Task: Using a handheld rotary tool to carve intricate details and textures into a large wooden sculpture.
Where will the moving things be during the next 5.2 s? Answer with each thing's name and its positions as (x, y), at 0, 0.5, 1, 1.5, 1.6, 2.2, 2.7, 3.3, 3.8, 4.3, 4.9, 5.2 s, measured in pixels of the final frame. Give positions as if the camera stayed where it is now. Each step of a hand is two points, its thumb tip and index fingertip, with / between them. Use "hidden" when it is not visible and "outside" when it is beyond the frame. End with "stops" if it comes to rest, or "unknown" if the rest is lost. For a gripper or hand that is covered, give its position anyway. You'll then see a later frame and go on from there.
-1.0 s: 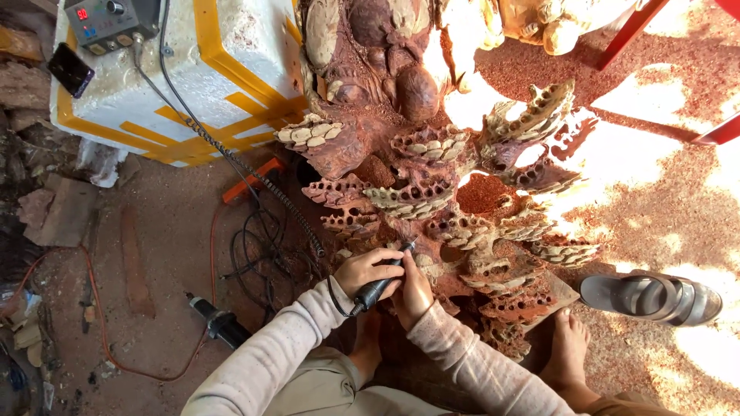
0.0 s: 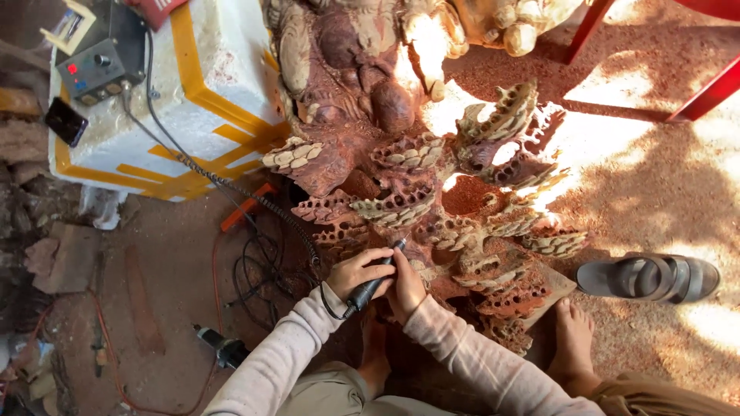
left hand: (390, 280)/(399, 273) (390, 274)/(401, 266) (389, 286)/(397, 279) (391, 283)/(396, 277) (390, 283)/(395, 277) (384, 288)/(391, 281) (393, 291)/(403, 284) (398, 284)/(407, 276) (401, 282)/(411, 276) stops
right hand: (396, 250)/(383, 253) (388, 240)/(376, 250) (385, 245)/(371, 261) (386, 247)/(369, 258) (385, 246)/(368, 259) (378, 250)/(367, 269) (394, 252)/(381, 268) (402, 247)/(387, 258) (407, 247)/(390, 259) (406, 249)/(389, 260) (407, 247)/(389, 258) (410, 245)/(391, 254)

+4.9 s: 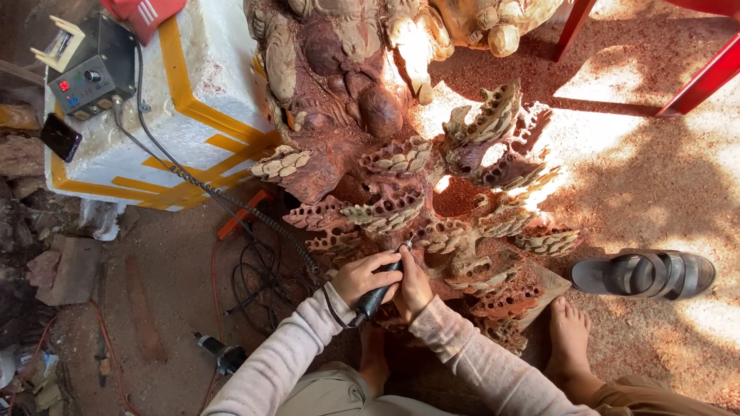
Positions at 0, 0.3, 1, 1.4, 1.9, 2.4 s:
black handheld rotary carving tool: (379, 288) (379, 285) (366, 346) (358, 358) (355, 339) (358, 318)
left hand: (396, 281)/(408, 276) (394, 281)/(406, 274) (384, 338)/(391, 331) (372, 354)/(378, 346) (369, 331)/(375, 323) (376, 317)/(385, 309)
right hand: (402, 246)/(384, 258) (404, 245)/(386, 254) (401, 313)/(387, 325) (389, 324)/(375, 335) (387, 301)/(376, 313) (390, 283)/(375, 296)

